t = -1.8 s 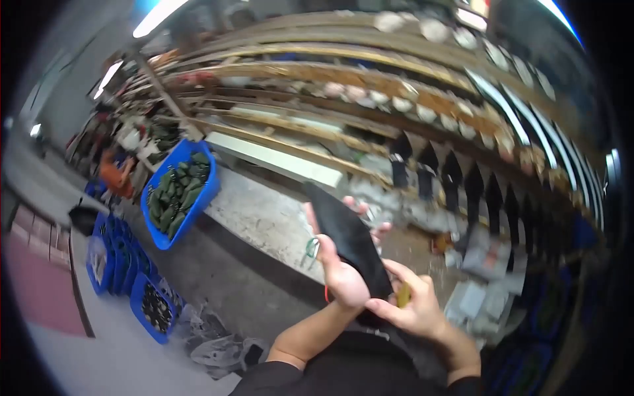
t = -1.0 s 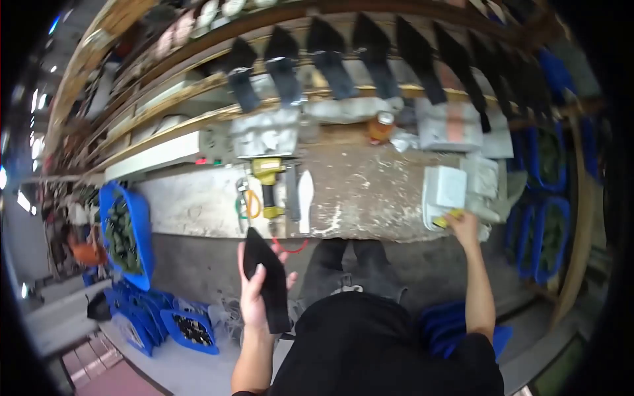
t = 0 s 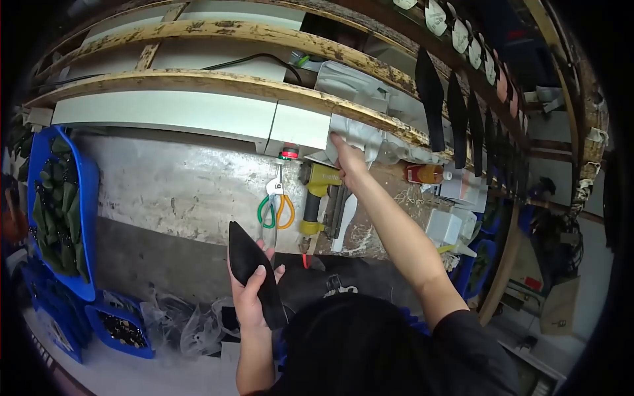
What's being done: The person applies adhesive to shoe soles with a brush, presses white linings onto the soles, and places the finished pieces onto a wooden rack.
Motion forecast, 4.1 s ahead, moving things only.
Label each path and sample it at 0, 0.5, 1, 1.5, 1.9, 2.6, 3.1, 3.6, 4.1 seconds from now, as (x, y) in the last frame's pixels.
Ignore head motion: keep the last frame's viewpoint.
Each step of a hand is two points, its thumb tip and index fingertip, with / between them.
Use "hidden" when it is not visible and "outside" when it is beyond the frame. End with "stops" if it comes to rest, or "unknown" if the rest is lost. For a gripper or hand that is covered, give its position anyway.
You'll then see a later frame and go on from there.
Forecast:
black pointed shoe soles: (254, 269) (255, 262) (292, 280) (422, 263) (406, 255) (369, 236) (315, 273) (261, 258) (301, 261)
white lining stack: hidden (341, 150) (355, 169) (416, 263) (409, 262) (387, 232) (390, 221) stops
white lining piece: hidden hidden hidden hidden hidden hidden hidden (349, 116) (374, 217)
left hand: (262, 270)/(239, 242) (264, 262)/(246, 233) (310, 281)/(280, 251) (409, 272)/(428, 246) (409, 266)/(410, 245) (378, 247)/(373, 233) (329, 274)/(317, 259) (277, 261)/(265, 244) (315, 266)/(302, 247)
right hand: (332, 137)/(332, 149) (338, 144)/(347, 148) (370, 183)/(370, 175) (428, 260)/(421, 249) (424, 267)/(416, 264) (393, 234)/(387, 237) (392, 209)/(393, 201) (345, 113)/(346, 110) (375, 227)/(375, 223)

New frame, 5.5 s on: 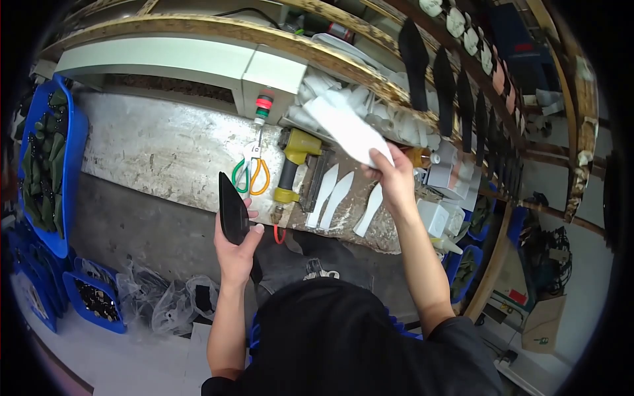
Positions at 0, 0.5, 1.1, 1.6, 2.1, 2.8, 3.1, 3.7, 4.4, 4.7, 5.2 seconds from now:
black pointed shoe soles: (234, 211) (366, 248) (337, 256) (326, 254) (318, 256) (318, 251) (336, 247) (325, 246) (322, 240) (319, 230) (261, 237)
white lining bunch: (349, 131) (356, 230) (335, 243) (337, 243) (315, 246) (317, 243) (332, 240) (326, 237) (323, 238) (323, 233) (324, 195)
left hand: (259, 227)/(240, 199) (362, 259)/(370, 235) (356, 268)/(349, 254) (345, 259)/(336, 245) (335, 258)/(329, 246) (336, 260)/(327, 247) (353, 260)/(347, 246) (341, 253)/(334, 247) (338, 247)/(331, 241) (334, 238)/(328, 229) (276, 237)/(272, 225)
right hand: (378, 152)/(374, 144) (391, 247)/(381, 232) (374, 257)/(369, 255) (373, 249)/(371, 249) (371, 234)/(367, 234) (354, 252)/(349, 240) (361, 255)/(357, 243) (359, 251)/(358, 247) (352, 246)/(351, 233) (347, 237)/(343, 226) (340, 188)/(348, 183)

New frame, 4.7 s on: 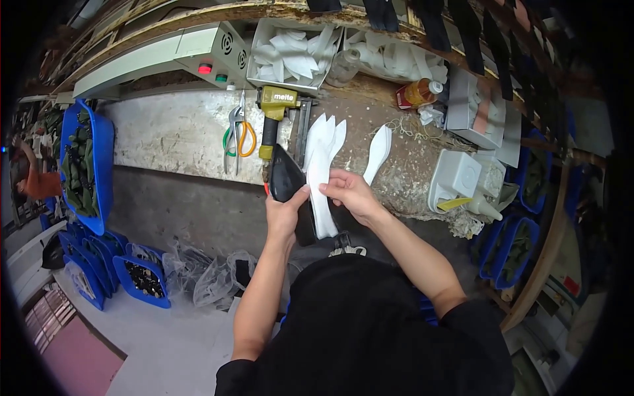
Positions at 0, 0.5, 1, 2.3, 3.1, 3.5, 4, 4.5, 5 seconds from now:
black pointed shoe soles: (287, 180) (225, 190) (203, 170) (409, 217) (375, 210) (261, 186) (249, 200) (217, 202) (193, 199)
white lining bunch: (320, 190) (324, 150) (324, 150) (324, 150) (324, 150) (324, 150) hidden hidden hidden
white lining piece: hidden hidden (291, 51) (421, 211) (405, 204) (340, 156) (331, 148) stops
left hand: (305, 188)/(301, 179) (235, 188)/(238, 178) (211, 171)/(213, 161) (419, 217)/(416, 198) (393, 217)/(381, 202) (269, 186)/(276, 169) (239, 191)/(260, 175) (210, 202)/(223, 186) (192, 193)/(196, 178)
right hand: (323, 187)/(322, 176) (326, 135)/(337, 130) (297, 65)/(313, 53) (525, 222)/(520, 221) (422, 229)/(418, 211) (342, 157)/(339, 158) (336, 127)/(339, 125) (306, 24)/(320, 21) (292, 16)/(301, 12)

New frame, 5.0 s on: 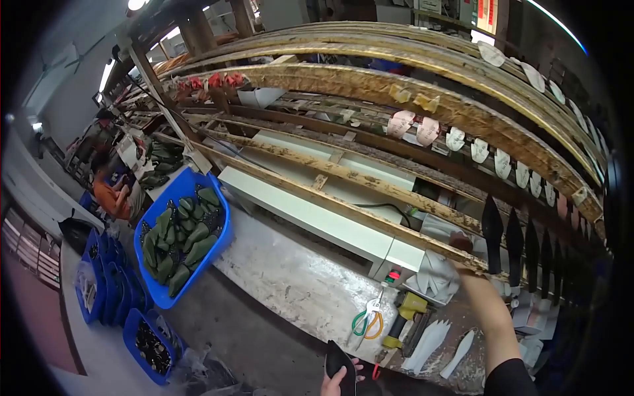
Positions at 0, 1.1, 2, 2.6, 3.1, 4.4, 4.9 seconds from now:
black pointed shoe soles: (340, 368) (455, 371) (409, 380) (364, 361) (333, 362) (411, 370) (387, 377)
white lining stack: hidden (464, 380) (467, 357) stops
white lining piece: hidden hidden hidden hidden hidden (426, 381) (405, 377)
white lining piece: hidden hidden hidden hidden hidden (425, 392) (421, 341)
left hand: (346, 365)/(345, 353) (462, 381)/(462, 369) (421, 386)/(415, 376) (379, 368)/(373, 358) (345, 365)/(338, 355) (421, 385)/(417, 371) (402, 382)/(393, 373)
right hand: (441, 243)/(445, 239) (468, 391)/(458, 390) (469, 362)/(473, 360) (444, 273)/(441, 269) (453, 231)/(457, 229) (437, 377)/(440, 367) (428, 342)/(432, 335)

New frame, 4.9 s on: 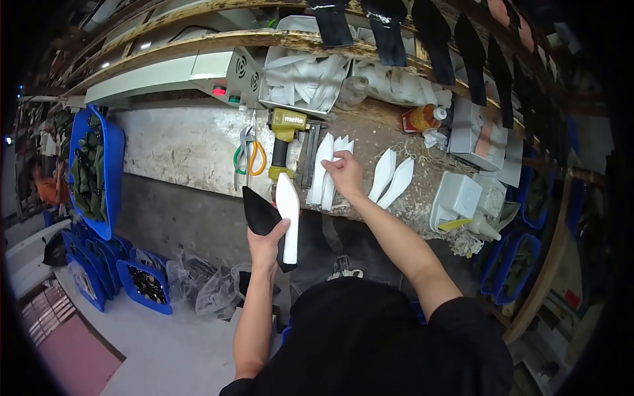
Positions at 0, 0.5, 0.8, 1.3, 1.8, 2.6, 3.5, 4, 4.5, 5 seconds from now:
black pointed shoe soles: (263, 218) (307, 209) (284, 215) (256, 221) (222, 206) (246, 223) (221, 193) (256, 231) (358, 220) (431, 251)
yellow glue brush: (453, 225) (453, 225) (453, 225) (453, 225) (453, 225) (453, 225) (453, 225) (453, 225) (453, 225) (463, 243)
white lining piece: (288, 216) (325, 214) (339, 189) (329, 168) (329, 168) hidden hidden hidden hidden hidden
white lining piece: hidden hidden hidden hidden hidden hidden (332, 159) (342, 171) (353, 175) (353, 175)
left hand: (285, 223)/(273, 212) (318, 220)/(325, 213) (296, 212)/(299, 207) (264, 217)/(268, 211) (228, 204)/(233, 197) (256, 223)/(258, 214) (227, 193)/(232, 182) (247, 221)/(262, 198) (345, 204)/(355, 159) (439, 259)/(428, 209)
right hand: (328, 166)/(334, 157) (340, 199)/(326, 177) (345, 176)/(342, 172) (340, 139)/(344, 128) (287, 66)/(293, 59) (340, 169)/(347, 165) (352, 133)/(341, 129) (356, 141)/(353, 139) (458, 241)/(464, 241) (461, 246)/(461, 244)

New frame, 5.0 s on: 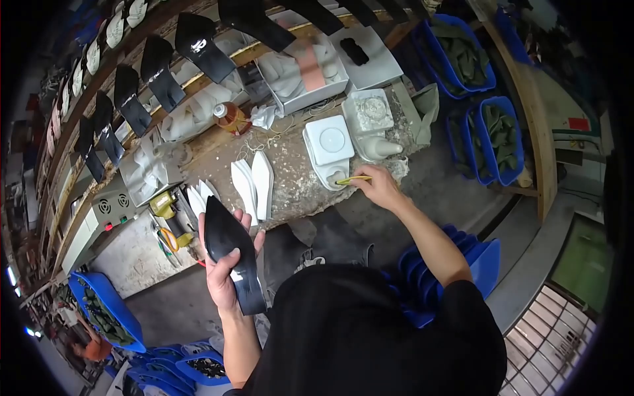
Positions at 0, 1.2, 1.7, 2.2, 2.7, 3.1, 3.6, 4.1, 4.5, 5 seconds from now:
black pointed shoe soles: (232, 249) (250, 261) (278, 232) (239, 258) (206, 295) (209, 311) (197, 301) (202, 294) (207, 291) (193, 281)
yellow glue brush: (353, 179) (344, 175) (349, 205) (266, 272) (206, 295) (240, 281) (243, 290) (187, 331) (209, 291) (203, 319)
left hand: (237, 255)/(209, 213) (258, 277)/(233, 231) (284, 257)/(268, 196) (251, 298)/(218, 210) (233, 343)/(182, 254) (234, 355)/(180, 274) (227, 342)/(171, 270) (239, 339)/(179, 257) (204, 314)/(180, 262) (207, 305)/(165, 268)
right hand: (353, 184)/(355, 180) (347, 178)/(342, 174) (355, 203)/(345, 187) (287, 267)/(267, 271) (257, 298)/(230, 315) (235, 261)/(206, 252) (264, 289)/(233, 283) (231, 327)/(204, 341) (230, 286)/(206, 295) (235, 315)/(215, 327)

